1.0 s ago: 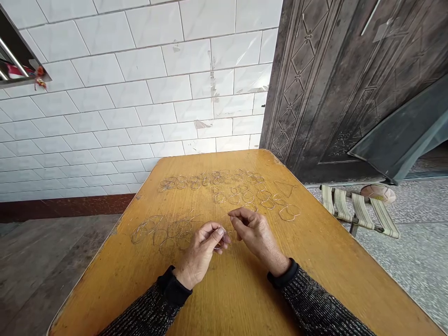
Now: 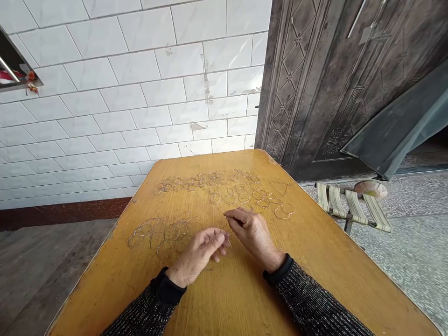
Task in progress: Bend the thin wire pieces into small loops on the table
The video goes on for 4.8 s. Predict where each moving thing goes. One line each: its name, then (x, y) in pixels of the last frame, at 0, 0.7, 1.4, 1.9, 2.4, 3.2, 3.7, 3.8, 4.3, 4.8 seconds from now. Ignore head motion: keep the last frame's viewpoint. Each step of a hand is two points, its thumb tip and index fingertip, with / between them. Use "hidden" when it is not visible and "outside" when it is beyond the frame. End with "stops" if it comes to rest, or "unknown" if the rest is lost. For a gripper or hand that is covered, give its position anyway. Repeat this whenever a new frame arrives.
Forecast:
thin wire loop: (228, 229) (217, 234) (212, 229) (214, 229) (217, 224) (217, 222) (213, 223) (212, 222) (208, 223) (215, 223)
left hand: (223, 236)/(228, 241) (212, 225)/(215, 225) (207, 220)/(208, 224) (209, 222)/(208, 224) (218, 232)/(218, 232) (215, 229)/(213, 235) (208, 221)/(209, 219) (206, 219)/(207, 217) (202, 217)/(202, 214) (190, 209)/(195, 207)
right hand: (231, 218)/(223, 219) (218, 224)/(219, 234) (215, 227)/(222, 239) (216, 229)/(222, 239) (219, 224)/(226, 237) (217, 225)/(225, 238) (218, 226)/(219, 236) (221, 222)/(218, 228) (218, 225)/(218, 233) (218, 218)/(216, 225)

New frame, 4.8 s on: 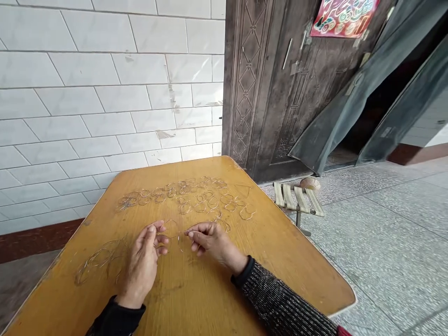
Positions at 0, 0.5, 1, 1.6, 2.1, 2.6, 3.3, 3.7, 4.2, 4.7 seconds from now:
thin wire loop: (182, 238) (220, 226) (221, 228) (204, 233) (203, 236) (201, 237) (195, 230) (200, 234) (212, 237) (224, 228)
left hand: (154, 227)/(161, 224) (142, 227)/(149, 225) (144, 228)/(150, 226) (142, 227)/(150, 226) (152, 230)/(161, 229) (173, 236)/(181, 233) (185, 238)/(196, 226) (175, 235)/(190, 223) (151, 235)/(163, 225) (144, 235)/(154, 227)
right hand: (185, 232)/(184, 239) (213, 205)/(212, 204) (210, 215)/(209, 215) (204, 226)/(198, 228) (201, 237)/(195, 242) (199, 244)/(193, 244) (198, 245)/(187, 240) (204, 233)/(190, 237) (202, 226)/(193, 228) (170, 243)/(172, 247)

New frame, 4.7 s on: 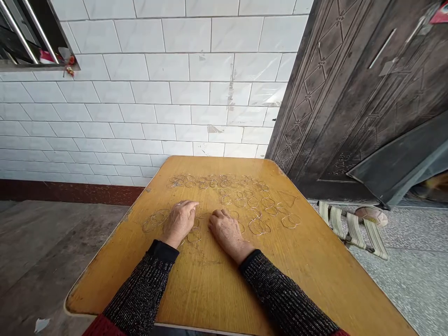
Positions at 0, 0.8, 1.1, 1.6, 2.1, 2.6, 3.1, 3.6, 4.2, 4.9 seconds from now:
thin wire piece: (204, 225) (214, 227) (225, 205) (233, 210) (228, 214) (224, 212) (228, 209) (228, 217) stops
left hand: (193, 208)/(200, 204) (193, 205)/(200, 202) (212, 210)/(217, 210) (228, 222)/(230, 225) (225, 220)/(227, 224) (215, 211)/(216, 212) (226, 218)/(226, 218) (222, 215)/(226, 214) (226, 219)/(227, 217) (226, 219)/(227, 220)
right hand: (212, 222)/(212, 226) (216, 222)/(216, 227) (231, 215)/(227, 219) (236, 219)/(230, 221) (235, 214)/(232, 214) (236, 212)/(235, 220) (239, 209)/(236, 214) (234, 217)/(233, 222) stops

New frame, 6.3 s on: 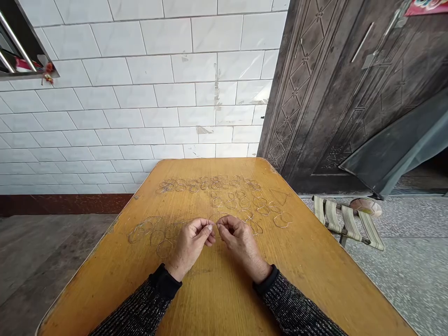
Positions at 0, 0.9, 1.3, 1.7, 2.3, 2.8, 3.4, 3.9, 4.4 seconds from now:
thin wire piece: (216, 219) (217, 221) (220, 223) (220, 228) (221, 239) (223, 243) (223, 235) (226, 242) (217, 223)
left hand: (213, 225)/(215, 228) (216, 228)/(219, 231) (209, 223)/(209, 227) (211, 227)/(212, 232) (219, 240)/(219, 249) (216, 248)/(217, 260) (215, 227)/(215, 223) (226, 233)/(228, 234) (207, 217)/(208, 218)
right hand: (220, 226)/(218, 232) (220, 225)/(217, 231) (238, 209)/(232, 211) (225, 225)/(217, 220) (226, 218)/(225, 220) (227, 222)/(225, 219) (230, 211)/(234, 212) (227, 214)/(232, 217) (234, 210)/(231, 213)

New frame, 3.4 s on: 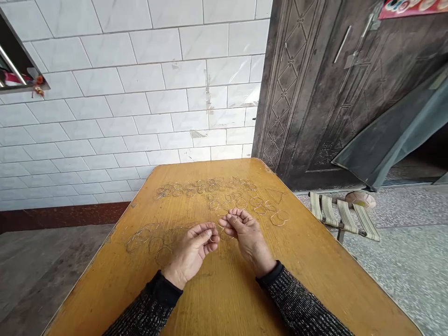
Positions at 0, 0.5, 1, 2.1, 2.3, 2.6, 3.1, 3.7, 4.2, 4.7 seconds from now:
thin wire piece: (221, 238) (224, 245) (215, 227) (214, 227) (216, 226) (214, 231) (214, 232) (213, 231) (212, 231) (215, 227)
left hand: (213, 231)/(213, 227) (224, 236)/(226, 237) (205, 222)/(205, 222) (210, 225)/(208, 222) (215, 230)/(214, 225) (214, 233)/(218, 227) (220, 239)/(223, 231) (212, 233)/(214, 229) (206, 228)/(206, 224) (210, 233)/(209, 227)
right hand: (227, 213)/(231, 214) (224, 217)/(229, 219) (230, 212)/(228, 215) (220, 223)/(216, 227) (222, 225)/(216, 229) (221, 231)/(213, 232) (223, 236)/(217, 233) (217, 233)/(216, 234) (215, 228)/(217, 235) (219, 222)/(221, 232)

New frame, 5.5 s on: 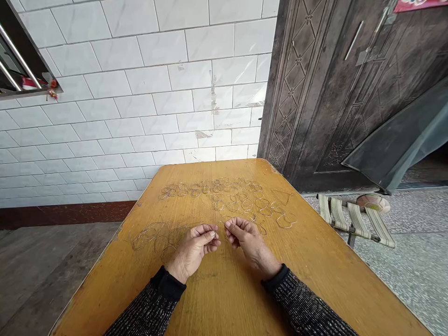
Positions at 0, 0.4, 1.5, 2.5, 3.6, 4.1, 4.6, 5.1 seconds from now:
thin wire piece: (221, 228) (220, 228) (210, 224) (213, 224) (211, 228) (212, 221) (215, 226) (216, 226)
left hand: (217, 234)/(217, 231) (206, 223)/(214, 227) (211, 228)/(207, 226) (213, 232)/(210, 231) (209, 237)/(210, 227) (214, 235)/(211, 223) (211, 228)/(211, 230) (211, 227)/(214, 229)
right hand: (225, 221)/(229, 233) (224, 222)/(230, 232) (214, 237)/(218, 244) (218, 234)/(222, 241) (216, 240)/(218, 247) (220, 230)/(224, 235) stops

